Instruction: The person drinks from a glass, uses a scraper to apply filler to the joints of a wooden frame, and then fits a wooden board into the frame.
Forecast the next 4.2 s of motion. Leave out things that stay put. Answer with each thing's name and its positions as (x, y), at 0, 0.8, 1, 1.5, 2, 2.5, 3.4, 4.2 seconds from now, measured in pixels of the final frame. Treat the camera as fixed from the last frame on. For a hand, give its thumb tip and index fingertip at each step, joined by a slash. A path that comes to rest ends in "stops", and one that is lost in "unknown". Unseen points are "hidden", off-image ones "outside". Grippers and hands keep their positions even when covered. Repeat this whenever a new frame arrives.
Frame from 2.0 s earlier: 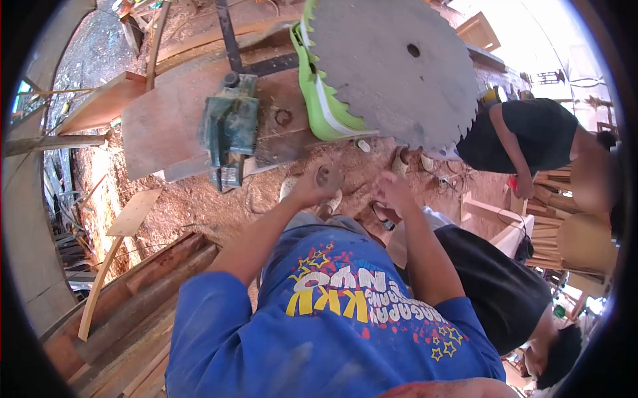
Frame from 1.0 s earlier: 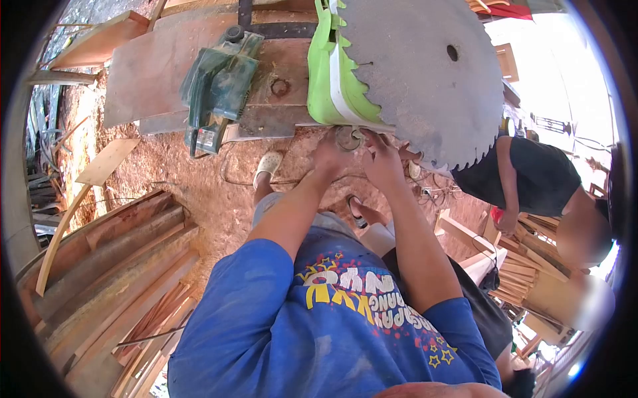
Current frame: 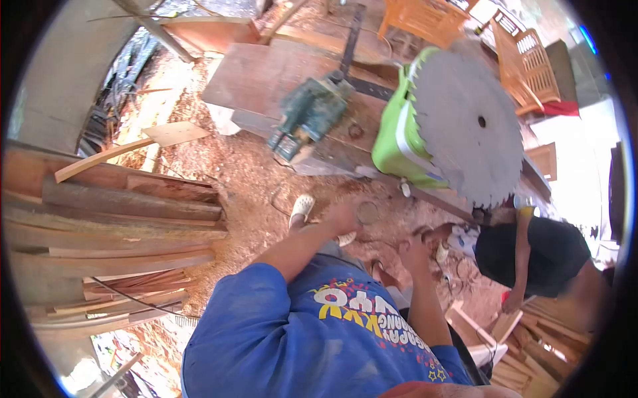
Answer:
clear drinking glass: (367, 213) (183, 125) (266, 165) (356, 239) (382, 227) (386, 195) (399, 191) (404, 191)
left hand: (363, 228)/(366, 199) (179, 113)/(183, 113) (267, 187)/(267, 154) (297, 225)/(296, 216) (392, 214)/(398, 186) (404, 200)/(396, 184) (370, 203)/(370, 183) (399, 206)/(414, 181)
right hand: (402, 244)/(403, 238) (339, 223)/(343, 221) (294, 219)/(312, 192) (342, 244)/(371, 240) (372, 233)/(390, 223) (386, 196)/(396, 191) (394, 200)/(404, 192) (394, 196)/(411, 186)

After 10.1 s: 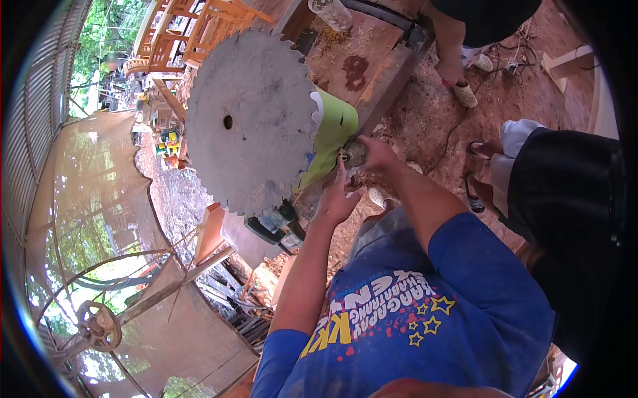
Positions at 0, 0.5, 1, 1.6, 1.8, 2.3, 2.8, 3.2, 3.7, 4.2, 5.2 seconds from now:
clear drinking glass: (354, 153) (354, 153) (355, 153) (354, 153) (354, 154) (354, 154) (353, 153) (354, 154) (380, 166) (392, 248) outside
left hand: (361, 193)/(335, 156) (362, 193)/(336, 155) (363, 193)/(336, 156) (361, 193)/(335, 156) (360, 192)/(335, 157) (360, 193)/(335, 157) (362, 193)/(337, 156) (364, 198)/(359, 175) (377, 246)/(380, 217) (237, 193)/(235, 171) (232, 131)/(228, 110)
right hand: (361, 170)/(357, 140) (361, 170)/(357, 140) (360, 170)/(356, 141) (358, 168)/(355, 141) (357, 168)/(355, 142) (358, 167)/(356, 140) (359, 168)/(357, 140) (359, 167)/(358, 140) (385, 178)/(388, 150) (380, 267)/(405, 236) outside

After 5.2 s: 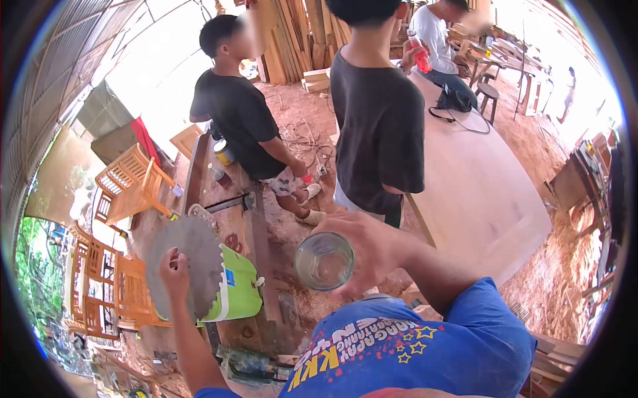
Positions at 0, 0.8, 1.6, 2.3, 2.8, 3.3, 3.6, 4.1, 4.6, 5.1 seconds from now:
clear drinking glass: (324, 262) (319, 266) (320, 281) (323, 277) (321, 277) (323, 282) (321, 284) (312, 283) (307, 285) (300, 292)
right hand: (338, 295)/(316, 236) (339, 308)/(291, 238) (346, 306)/(280, 251) (354, 302)/(284, 245) (377, 317)/(287, 249) (353, 308)/(290, 256) (311, 289)/(288, 256) (297, 286)/(279, 260) (294, 285)/(278, 262) (288, 294)/(272, 269)

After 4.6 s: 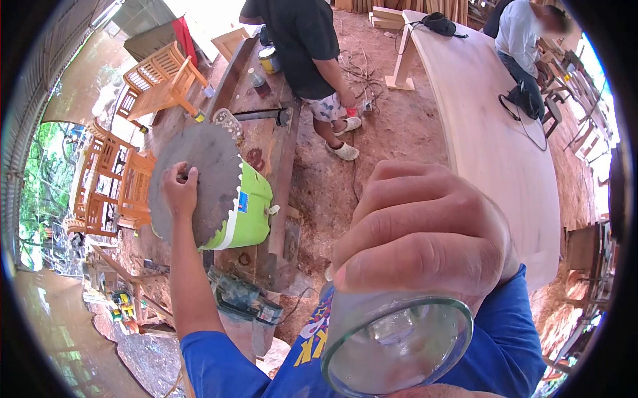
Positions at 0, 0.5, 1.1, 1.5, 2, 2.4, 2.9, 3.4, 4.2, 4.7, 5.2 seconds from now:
clear drinking glass: (392, 333) (387, 358) (359, 287) (305, 295) (252, 342) (241, 350) (234, 363) (240, 371) (255, 306) (216, 361) (198, 383)
right hand: (367, 321)/(351, 276) (362, 350)/(345, 299) (327, 274)/(317, 231) (280, 287)/(263, 241) (243, 331)/(206, 292) (238, 349)/(200, 297) (225, 372)/(203, 307) (219, 349)/(196, 319) (230, 290)/(212, 246) (210, 356)/(177, 303) (180, 347)/(157, 330)

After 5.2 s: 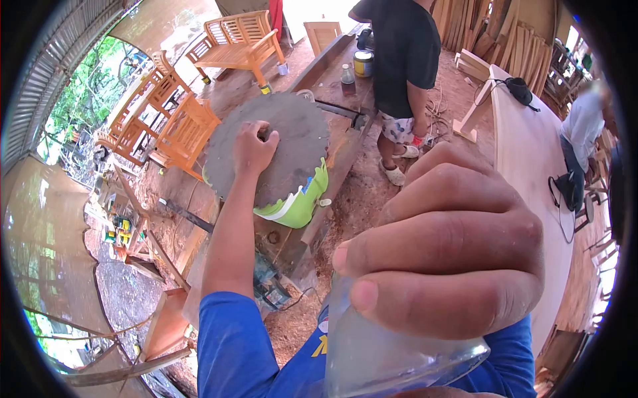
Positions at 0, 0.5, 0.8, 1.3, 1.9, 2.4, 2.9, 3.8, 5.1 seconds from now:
clear drinking glass: (394, 348) (445, 381) (462, 360) (489, 294) (544, 321) (564, 340) hidden hidden (392, 361)
right hand: (348, 310)/(355, 286) (377, 340)/(402, 363) (428, 335)/(450, 281) (470, 291)/(487, 227) (532, 305)/(556, 266) (559, 318)/(574, 288) (567, 334)/(576, 319) unknown

